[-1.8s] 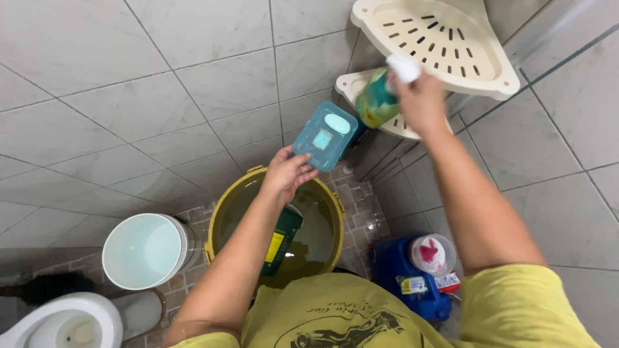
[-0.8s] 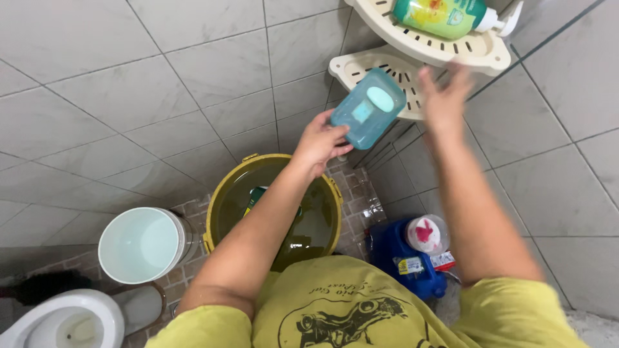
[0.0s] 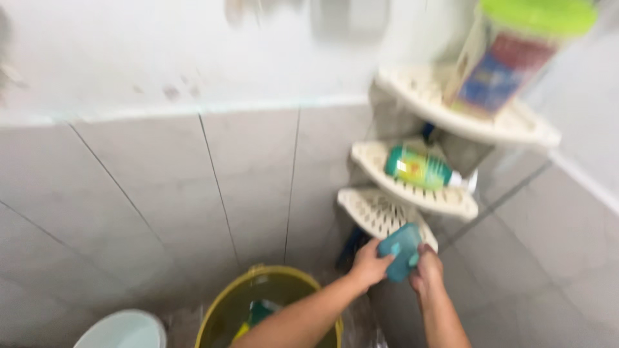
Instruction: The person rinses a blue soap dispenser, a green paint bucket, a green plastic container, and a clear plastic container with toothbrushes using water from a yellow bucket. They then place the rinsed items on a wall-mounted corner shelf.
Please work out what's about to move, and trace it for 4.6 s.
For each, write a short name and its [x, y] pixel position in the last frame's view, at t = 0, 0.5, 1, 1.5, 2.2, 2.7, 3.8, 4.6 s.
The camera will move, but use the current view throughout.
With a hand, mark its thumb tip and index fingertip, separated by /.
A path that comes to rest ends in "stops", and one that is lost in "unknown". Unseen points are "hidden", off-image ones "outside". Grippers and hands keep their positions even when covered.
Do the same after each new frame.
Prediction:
blue plastic soap dish: [400, 251] [390, 245] [387, 240] [369, 212] [369, 212] [369, 212] [369, 212] hidden
black two-tier soap holder: hidden hidden hidden outside outside outside [246, 250] [164, 291]
green paint bucket with yellow label: [257, 319] [257, 319] [257, 319] [257, 319] [257, 319] [257, 319] [257, 319] outside
left hand: [392, 256]/[388, 241] [373, 239]/[361, 234] [379, 256]/[362, 234] [342, 93]/[341, 76] outside outside [228, 269]/[243, 263] [146, 317]/[152, 301]
right hand: [421, 244]/[419, 239] [406, 250]/[407, 243] [390, 254]/[413, 254] outside outside outside [276, 273]/[281, 250] [298, 330]/[319, 336]

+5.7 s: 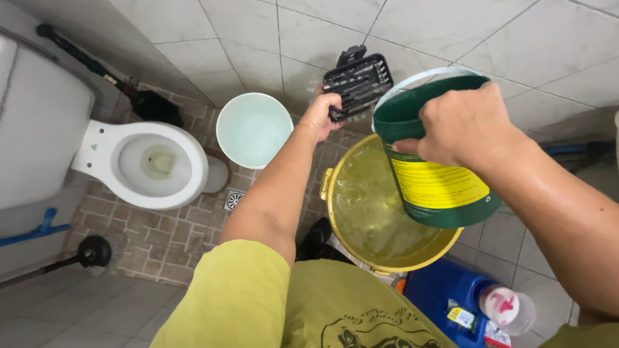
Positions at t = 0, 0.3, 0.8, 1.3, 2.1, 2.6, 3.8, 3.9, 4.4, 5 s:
black two-tier soap holder: [357, 84] [357, 85] [353, 81] [353, 83] [363, 92] [373, 106] [370, 105] [368, 103] [371, 102] [366, 104]
green paint bucket with yellow label: [437, 155] [441, 166] [438, 138] [469, 167] [503, 162] stops
left hand: [340, 104]/[340, 85] [340, 104]/[332, 80] [336, 101]/[329, 80] [333, 102]/[341, 90] [346, 113]/[348, 91] [355, 119]/[363, 90] [348, 114]/[357, 111] [349, 113]/[357, 110] [352, 114]/[360, 107] [352, 116]/[355, 99]
right hand: [395, 151]/[437, 133] [384, 164]/[407, 132] [414, 171]/[437, 152] [402, 210]/[412, 200] [400, 112]/[391, 99] [381, 88]/[385, 74] [395, 159]/[386, 149] [390, 151]/[380, 140] [413, 202]/[418, 200] [400, 105]/[396, 96]

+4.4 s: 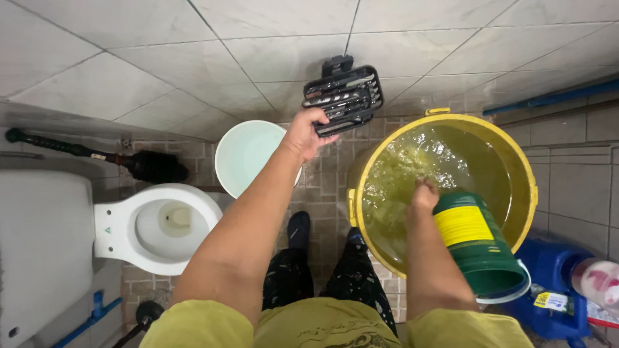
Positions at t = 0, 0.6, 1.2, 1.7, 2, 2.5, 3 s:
black two-tier soap holder: [342, 97] [337, 101] [333, 103] [337, 85] [361, 53] [366, 29] [382, 15]
left hand: [325, 117]/[332, 105] [326, 119]/[325, 98] [313, 123]/[319, 106] [321, 105]/[324, 93] [337, 70]/[343, 60] [344, 43]/[352, 40] [363, 6]/[372, 14]
right hand: [422, 179]/[427, 174] [371, 99]/[364, 89] [394, 182]/[392, 179] [357, 75]/[347, 72] [418, 67]/[436, 27] [419, 30]/[407, 12] outside

